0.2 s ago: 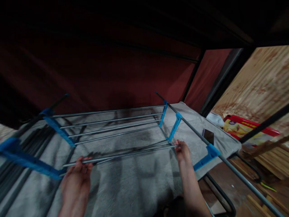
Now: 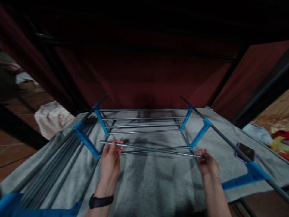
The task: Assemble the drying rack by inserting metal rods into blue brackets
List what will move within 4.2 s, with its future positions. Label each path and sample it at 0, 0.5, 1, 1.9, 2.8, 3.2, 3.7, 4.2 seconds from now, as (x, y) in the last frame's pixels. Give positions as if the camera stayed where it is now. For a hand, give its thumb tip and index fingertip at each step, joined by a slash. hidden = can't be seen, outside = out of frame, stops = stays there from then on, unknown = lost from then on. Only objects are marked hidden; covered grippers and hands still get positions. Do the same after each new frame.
gray metal rod: (151, 149) (114, 129) (146, 135) (145, 150) (149, 149) (151, 150) stops
left hand: (116, 142)/(115, 141) (134, 140)/(136, 135) (138, 146)/(139, 138) (139, 154)/(139, 151) stops
right hand: (202, 154)/(206, 151) (171, 152)/(169, 152) (167, 147)/(168, 146) (178, 139)/(178, 141) (180, 139)/(182, 144) (181, 139)/(182, 143) (182, 140)/(184, 144) (184, 140)/(185, 144)

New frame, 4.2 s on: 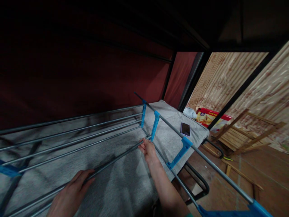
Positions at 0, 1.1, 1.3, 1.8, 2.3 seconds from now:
gray metal rod: (108, 165) (117, 160) (116, 159) (113, 162) (106, 167)
left hand: (92, 178)/(94, 173) (49, 195)/(50, 187) (37, 200)/(27, 196) (3, 213)/outside outside
right hand: (143, 138)/(145, 141) (158, 140)/(158, 140) (157, 141)/(156, 140) (154, 140)/(154, 139) (148, 142)/(149, 141)

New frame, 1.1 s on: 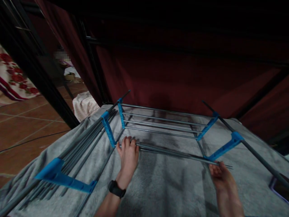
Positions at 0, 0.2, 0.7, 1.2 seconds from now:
gray metal rod: (171, 153) (170, 152) (168, 153) (162, 153)
left hand: (136, 146)/(136, 143) (132, 145)/(130, 140) (124, 142)/(117, 138) (122, 146)/(118, 144)
right hand: (218, 165)/(219, 164) (216, 164)/(217, 162) (213, 161)/(214, 161) (205, 158)/(206, 158)

